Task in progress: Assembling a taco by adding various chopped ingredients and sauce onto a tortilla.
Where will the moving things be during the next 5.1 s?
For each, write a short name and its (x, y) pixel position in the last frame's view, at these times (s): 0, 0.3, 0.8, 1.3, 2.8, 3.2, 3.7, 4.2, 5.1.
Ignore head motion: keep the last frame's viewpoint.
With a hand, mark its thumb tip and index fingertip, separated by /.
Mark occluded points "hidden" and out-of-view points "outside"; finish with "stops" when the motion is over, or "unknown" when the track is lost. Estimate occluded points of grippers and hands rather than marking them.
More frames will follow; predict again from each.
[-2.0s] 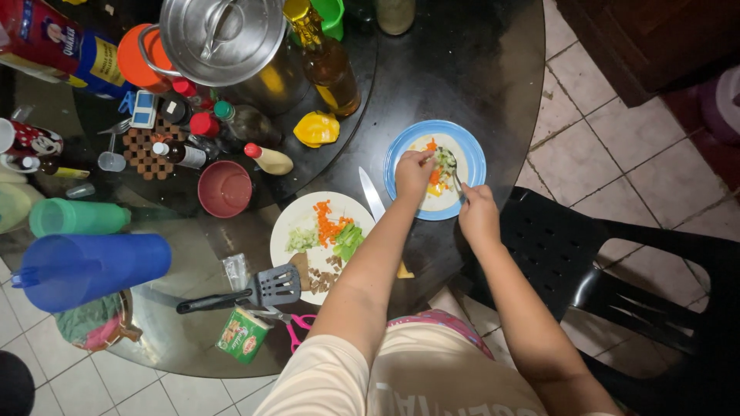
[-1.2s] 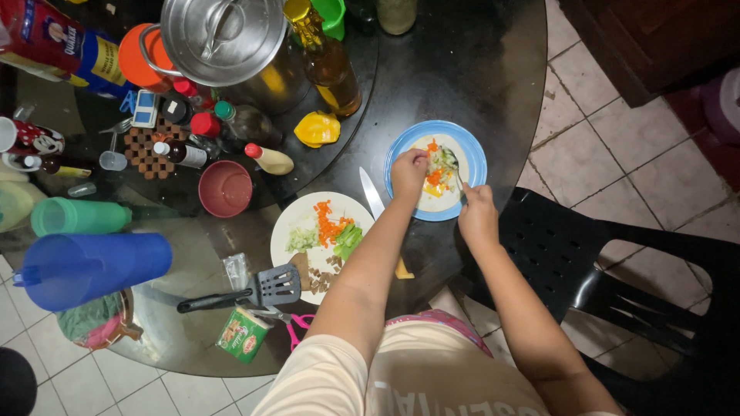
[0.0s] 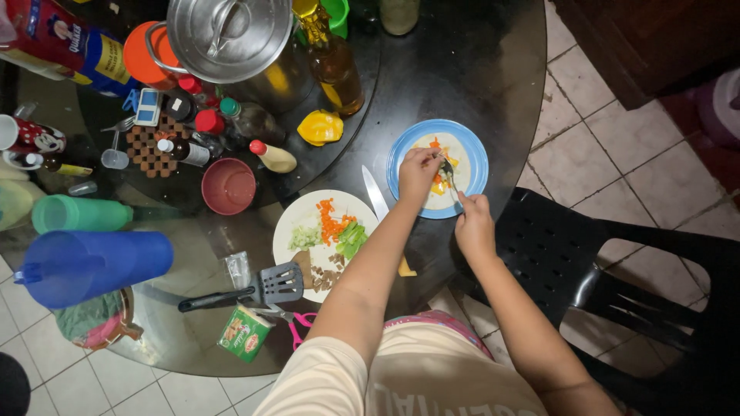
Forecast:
metal spoon: (451, 183) (455, 173) (459, 173) (459, 168) (460, 162) (461, 153) (469, 160) (472, 158) (482, 196)
left hand: (441, 158)/(438, 148) (435, 157)/(433, 152) (439, 153)/(438, 149) (457, 168)/(456, 164) (419, 152)/(423, 140) (419, 144)/(424, 137) (418, 147)/(425, 140) (420, 156)/(418, 144) (424, 154)/(426, 149)
right hand: (466, 213)/(459, 194) (470, 202)/(463, 185) (474, 202)/(469, 184) (472, 200)/(468, 184) (475, 190)/(469, 175) (473, 174)/(468, 159) (486, 186)/(479, 171) (486, 183)/(481, 168) (498, 222)/(494, 204)

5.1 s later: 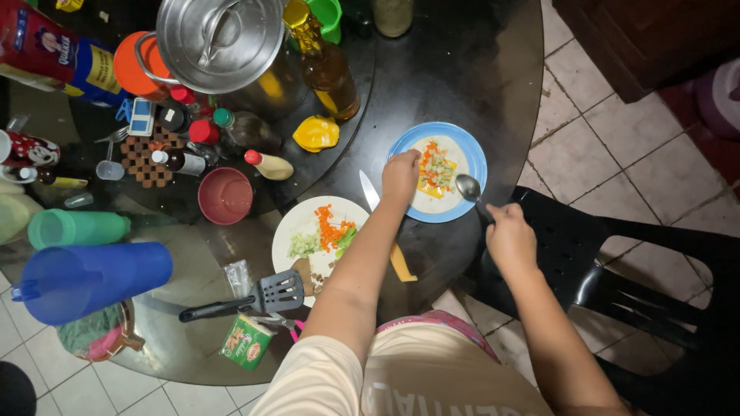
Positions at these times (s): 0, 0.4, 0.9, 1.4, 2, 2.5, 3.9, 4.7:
metal spoon: (476, 200) (471, 212) (474, 207) (459, 190) (453, 171) (451, 159) (468, 187) (447, 196)
left hand: (417, 160)/(419, 154) (418, 169)/(419, 163) (423, 179)/(421, 169) (425, 176)/(427, 171) (420, 158)/(420, 154) (419, 155)/(424, 146) (416, 180)/(418, 172) (412, 183)/(408, 181)
right hand: (493, 225)/(488, 208) (484, 232)/(481, 217) (488, 226)/(484, 214) (475, 208)/(471, 198) (466, 193)/(463, 182) (461, 174)/(459, 166) (485, 221)/(481, 202) (468, 228)/(461, 210)

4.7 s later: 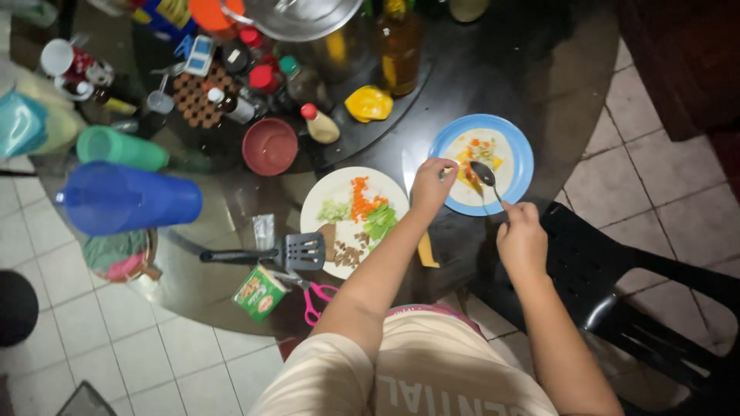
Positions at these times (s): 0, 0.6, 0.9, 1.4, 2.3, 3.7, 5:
metal spoon: (493, 187) (371, 223) (353, 214) (343, 215) (472, 190) (498, 169) (397, 227)
spoonful of diced cucumber: (340, 210) (340, 210) (340, 210) (335, 205) (454, 175) (471, 175) (463, 176)
left hand: (456, 170)/(453, 168) (319, 216)/(317, 208) (318, 225)/(313, 212) (329, 213)/(327, 205) (414, 176)/(413, 165) (464, 160)/(462, 154) (375, 241)/(358, 216)
right hand: (507, 223)/(504, 203) (388, 231)/(386, 229) (371, 225)/(369, 221) (360, 223)/(353, 216) (490, 209)/(488, 201) (518, 191)/(510, 184) (418, 234)/(413, 230)

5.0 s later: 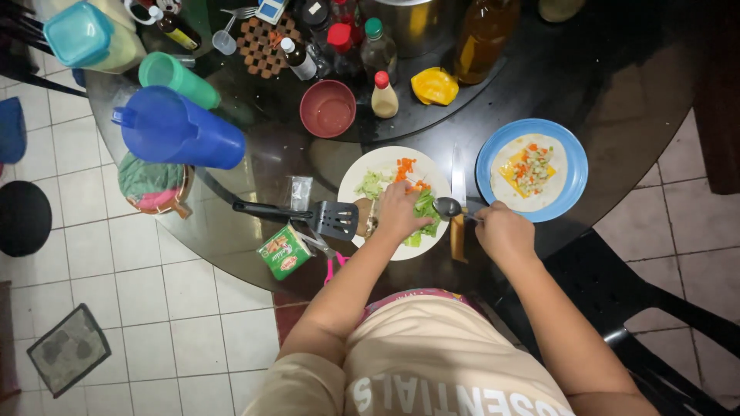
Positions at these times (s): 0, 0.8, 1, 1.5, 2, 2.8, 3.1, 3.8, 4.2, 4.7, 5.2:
metal spoon: (462, 213) (466, 215) (464, 215) (503, 203) (586, 215) (594, 204) (578, 190) (595, 192) (598, 191) (583, 184) (574, 183)
bunch of lettuce pieces: (425, 207) (423, 211) (417, 205) (443, 174) (539, 162) (551, 171) (544, 170) (541, 176) stops
left hand: (431, 223)/(418, 195) (415, 206)/(412, 203) (408, 199)/(403, 197) (434, 177)/(429, 176) (529, 164)/(526, 161) (537, 178)/(545, 166) (530, 185)/(539, 168) (546, 152)/(543, 155) (550, 149)/(545, 152) (528, 155)/(534, 146) (538, 155)/(539, 146)
right hand: (484, 224)/(478, 219) (487, 227)/(483, 221) (486, 228)/(482, 220) (526, 221)/(524, 212) (604, 238)/(607, 229) (607, 229)/(608, 220) (587, 216)/(588, 205) (606, 218)/(605, 208) (609, 216)/(610, 207) (595, 210)/(593, 199) (583, 206)/(581, 196)

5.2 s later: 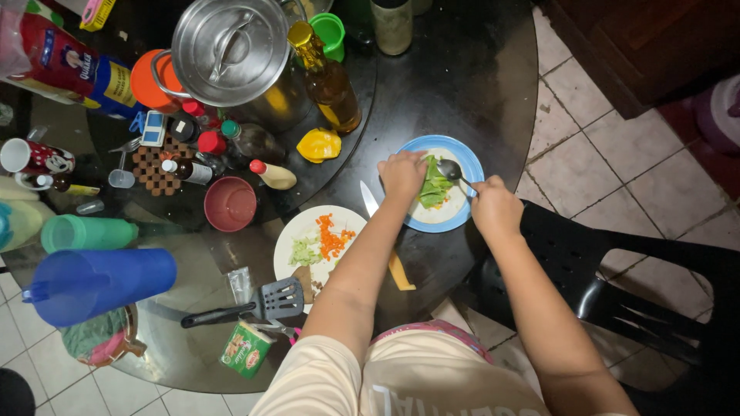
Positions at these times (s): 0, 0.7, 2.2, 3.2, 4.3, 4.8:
metal spoon: (461, 179) (455, 188) (354, 292) (331, 297) (370, 296) (405, 270)
small lettuce piece: hidden hidden (329, 275) (329, 275) (355, 255) (354, 243)
left hand: (425, 164)/(423, 155) (387, 173)/(388, 174) (312, 323)/(305, 303) (308, 314)/(306, 299) (353, 256)/(351, 256) (351, 246)/(350, 236)
right hand: (478, 197)/(473, 187) (476, 210)/(475, 196) (377, 314)/(369, 298) (351, 324)/(346, 308) (386, 320)/(382, 305) (427, 296)/(420, 280)

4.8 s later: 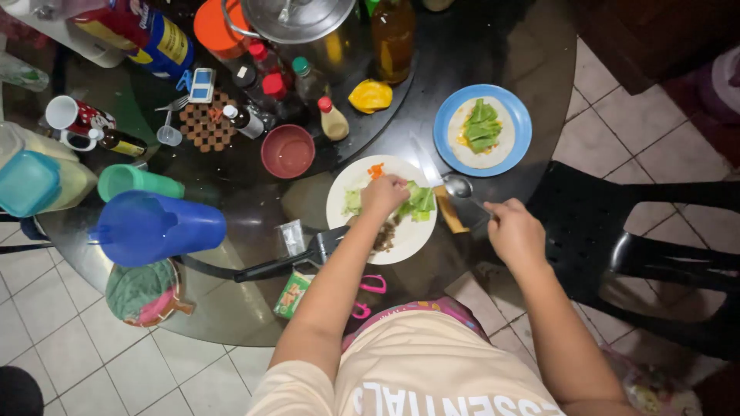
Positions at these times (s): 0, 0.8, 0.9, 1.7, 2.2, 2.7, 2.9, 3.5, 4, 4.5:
metal spoon: (472, 198) (535, 147) (534, 145) (448, 202) (418, 234) (405, 234) (399, 233) (376, 237) (376, 228) (406, 231)
small lettuce piece: (410, 188) (471, 124) (471, 124) (482, 119) stops
left hand: (406, 193)/(403, 185) (467, 130)/(463, 133) (465, 130)/(463, 132) (383, 190)/(379, 186) (372, 262)/(367, 241) (371, 247)/(369, 243) (359, 242)/(359, 238) (343, 234)/(346, 230) (341, 235)/(346, 230) (378, 265)/(368, 235)
right hand: (494, 219)/(486, 206) (558, 166)/(550, 156) (557, 165)/(549, 154) (478, 217)/(464, 206) (439, 249)/(431, 239) (431, 252)/(420, 242) (426, 251)/(414, 241) (405, 251)/(392, 242) (403, 241)/(391, 233) (433, 248)/(424, 240)

